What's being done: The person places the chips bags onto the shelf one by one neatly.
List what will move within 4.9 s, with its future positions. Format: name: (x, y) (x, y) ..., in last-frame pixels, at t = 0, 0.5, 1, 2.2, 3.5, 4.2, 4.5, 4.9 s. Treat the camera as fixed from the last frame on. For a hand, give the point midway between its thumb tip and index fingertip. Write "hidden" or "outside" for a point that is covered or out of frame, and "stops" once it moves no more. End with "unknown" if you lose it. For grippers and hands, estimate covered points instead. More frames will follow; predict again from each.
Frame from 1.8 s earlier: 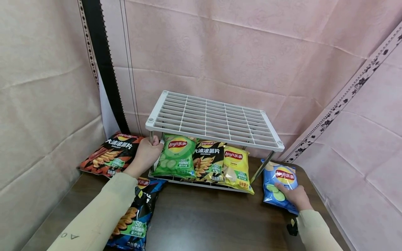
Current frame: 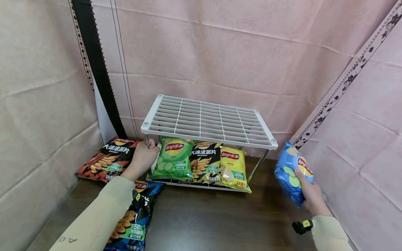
light blue lime chips bag: (293, 173) (301, 151) (298, 133) (257, 111) (246, 115) stops
left hand: (152, 148) (152, 148) (152, 148) (152, 148) (152, 149) (154, 149) (156, 152) (145, 159)
right hand: (303, 177) (308, 154) (305, 136) (268, 105) (258, 109) (273, 116) (282, 129) (274, 150)

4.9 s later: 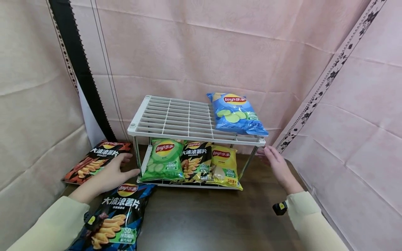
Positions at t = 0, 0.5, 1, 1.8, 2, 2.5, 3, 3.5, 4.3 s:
black and blue chips bag: (117, 218) (117, 218) (118, 217) (124, 213) (124, 213) (126, 215) (130, 217) (136, 220) (157, 200)
left hand: (135, 161) (120, 183) (113, 191) (114, 201) (115, 202) (122, 206) (123, 205) (129, 210) (145, 185)
right hand: (263, 147) (242, 154) (241, 156) (240, 160) stops

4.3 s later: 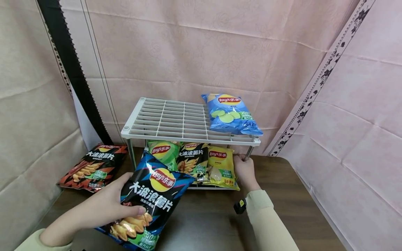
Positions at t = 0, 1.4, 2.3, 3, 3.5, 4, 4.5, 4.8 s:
black and blue chips bag: (146, 202) (170, 113) (187, 105) (189, 112) stops
left hand: (139, 188) (157, 106) (179, 97) (176, 99) (177, 101) (174, 105) (154, 103) (130, 97)

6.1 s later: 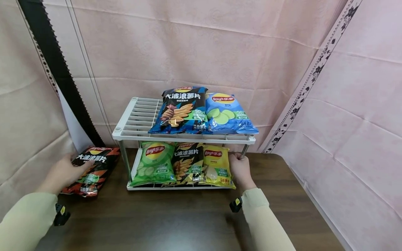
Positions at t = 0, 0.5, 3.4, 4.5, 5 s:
left hand: (80, 156) (83, 165) (74, 173) unknown

